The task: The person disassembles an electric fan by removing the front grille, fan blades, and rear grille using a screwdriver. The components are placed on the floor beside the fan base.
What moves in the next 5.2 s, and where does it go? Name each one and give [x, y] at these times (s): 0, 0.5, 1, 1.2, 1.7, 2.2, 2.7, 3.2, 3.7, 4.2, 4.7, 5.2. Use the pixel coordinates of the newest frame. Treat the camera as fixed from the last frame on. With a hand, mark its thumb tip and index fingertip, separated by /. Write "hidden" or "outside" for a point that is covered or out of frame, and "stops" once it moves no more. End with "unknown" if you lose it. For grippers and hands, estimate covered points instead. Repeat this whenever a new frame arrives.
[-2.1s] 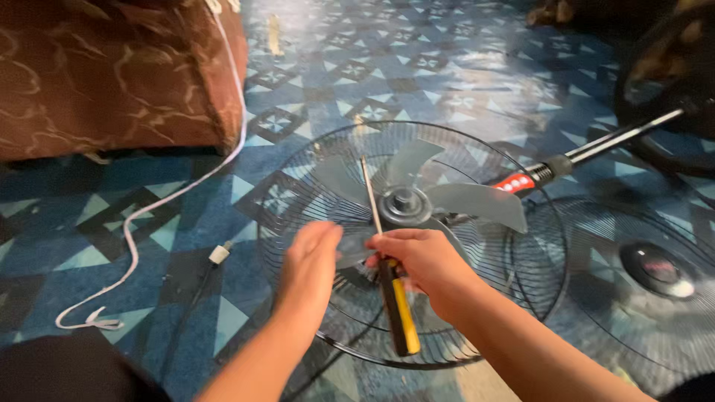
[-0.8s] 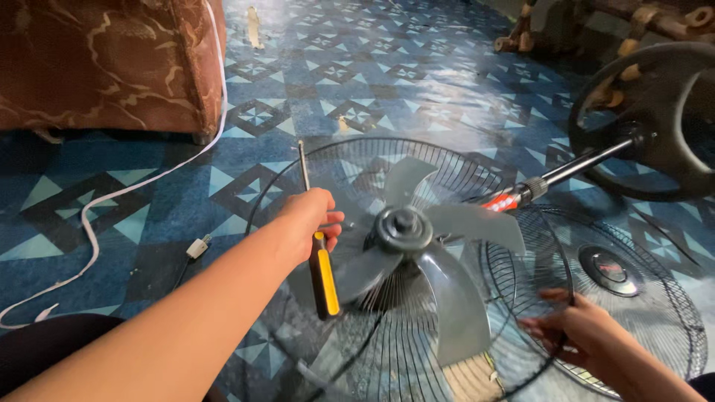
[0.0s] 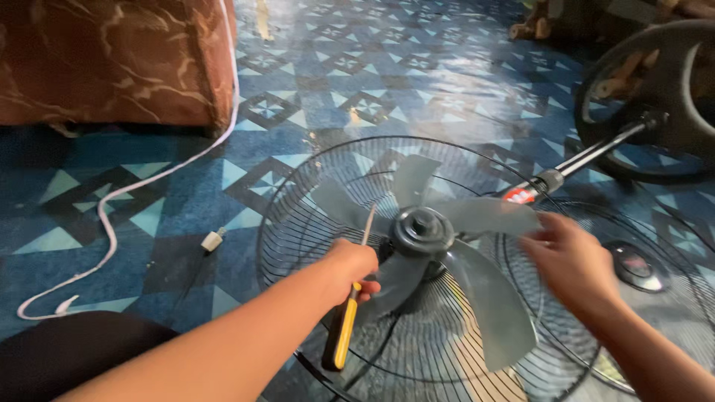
yellow and black screwdriver: [354, 290] [354, 289] [346, 281] [343, 276] [345, 274] [347, 273] stops
right hand: [522, 245]/[542, 215] [426, 235]/[419, 206] [427, 237]/[425, 212] [424, 237]/[424, 211] [421, 232]/[431, 213] [415, 232]/[437, 210] [423, 236]/[432, 213] [429, 206]/[451, 234] [426, 232]/[441, 215] [429, 208]/[440, 190] [439, 221]/[455, 237] [447, 230]/[431, 200]

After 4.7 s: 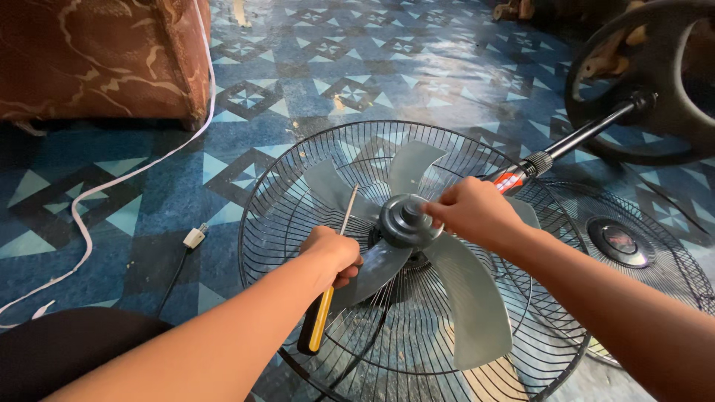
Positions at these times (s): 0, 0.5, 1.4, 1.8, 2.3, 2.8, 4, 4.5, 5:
yellow and black screwdriver: [334, 270] [335, 270] [335, 269] [335, 270] [336, 269] [334, 268] [332, 265] [376, 228] [388, 236]
round gray blade cap nut: [412, 210] [413, 209] [414, 208] [414, 207] [414, 207] [412, 207] [436, 185] [612, 215] [608, 286]
left hand: [355, 255]/[353, 260] [355, 255]/[354, 257] [355, 255]/[353, 255] [356, 255]/[354, 256] [357, 254]/[354, 257] [357, 254]/[354, 256] [352, 246]/[350, 253] [402, 213]/[396, 215] [413, 216]/[411, 220]
right hand: [424, 209]/[440, 225] [432, 218]/[415, 188] [449, 204]/[436, 189] [438, 210]/[421, 183] [435, 212]/[420, 181] [433, 209]/[421, 183] [450, 174]/[445, 200] [630, 214]/[614, 219] [616, 287]/[607, 288]

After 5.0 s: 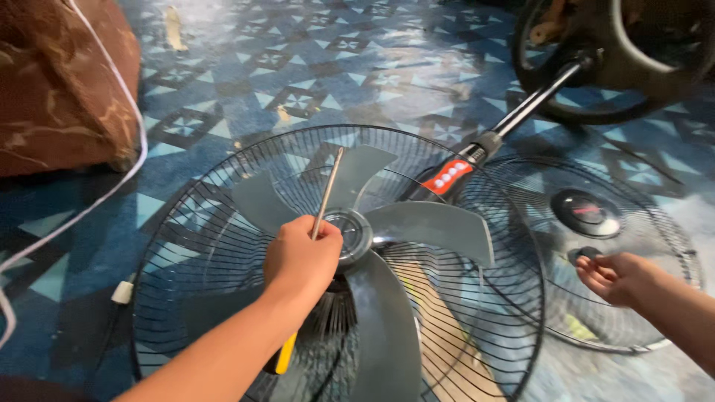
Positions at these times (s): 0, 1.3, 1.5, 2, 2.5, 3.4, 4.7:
yellow and black screwdriver: [306, 264] [237, 286] [242, 290] [251, 287] [254, 278] [197, 281] [192, 295]
round gray blade cap nut: [584, 258] [568, 260] stops
left hand: [331, 235]/[333, 239] [275, 260]/[270, 271] [285, 262]/[277, 270] [292, 262]/[283, 267] [290, 249]/[282, 259] [210, 246]/[213, 255] [375, 380]/[348, 286]
right hand: [594, 257]/[586, 259] [376, 229]/[383, 235] [370, 245]/[380, 255] [382, 248]/[382, 252] [380, 260]/[376, 264] [380, 255]/[378, 265] [367, 239]/[369, 258]

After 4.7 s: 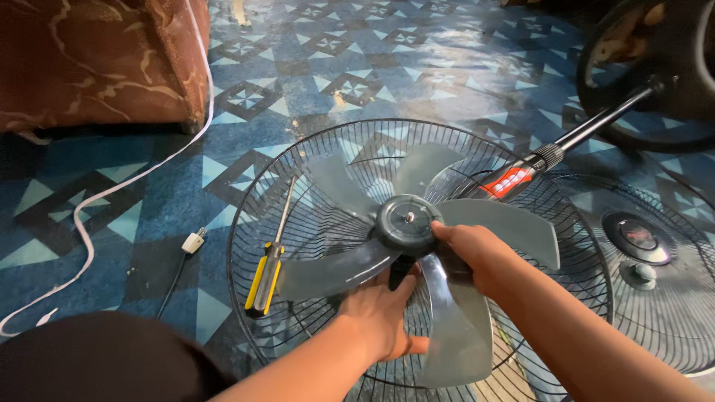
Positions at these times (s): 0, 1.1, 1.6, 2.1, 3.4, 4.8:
left hand: [434, 352]/[412, 266] [416, 342]/[412, 264] [428, 351]/[412, 266] [432, 351]/[409, 266] [428, 352]/[408, 267] [430, 344]/[409, 259]
right hand: [434, 226]/[431, 244] [434, 227]/[427, 242] [435, 226]/[430, 244] [437, 222]/[434, 243] [436, 237]/[442, 249] [422, 272]/[436, 215]

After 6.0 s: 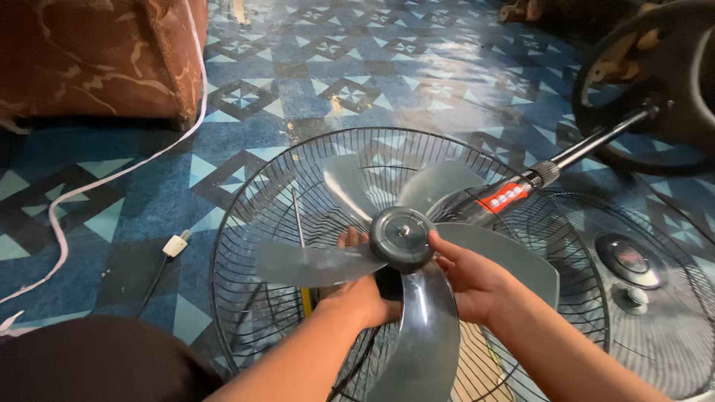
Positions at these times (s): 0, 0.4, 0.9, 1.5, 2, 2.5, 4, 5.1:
gray five-blade fan propeller: [402, 237] [401, 232] [399, 231] [404, 226] [418, 181] [599, 182] [606, 277] [595, 278]
black stand fan with rear wire grille: [399, 275] [399, 275] [399, 275] [399, 275] [399, 275] [399, 275] [412, 259] [405, 262]
left hand: [412, 312]/[371, 231] [412, 305]/[376, 229] [413, 310]/[373, 229] [383, 289]/[363, 230] [410, 306]/[357, 233] [413, 314]/[355, 234] [419, 317]/[359, 235] [424, 330]/[368, 239]
right hand: [434, 231]/[411, 255] [430, 226]/[408, 250] [428, 224]/[407, 250] [433, 229]/[410, 244] [457, 178]/[431, 201] [639, 199]/[610, 213] [644, 279]/[667, 292] [434, 255]/[434, 250]

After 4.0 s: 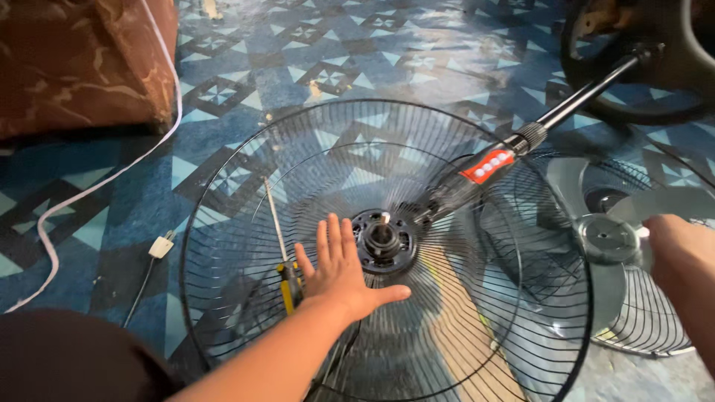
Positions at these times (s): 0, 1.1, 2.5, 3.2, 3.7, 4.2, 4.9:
black stand fan with rear wire grille: [383, 241] [382, 245] [385, 242] [385, 240] [383, 236] [378, 238] [367, 239]
left hand: [406, 299]/[340, 221] [412, 311]/[348, 224] [379, 279]/[333, 210] [372, 275]/[347, 227] [366, 261]/[364, 258] [365, 259]/[360, 254] [205, 203]/[137, 166]
right hand: [643, 237]/[668, 249] [419, 234]/[420, 229] [448, 258]/[469, 233] [447, 250]/[467, 227] [447, 245]/[465, 221] [438, 250]/[461, 220] [420, 234]/[440, 212]

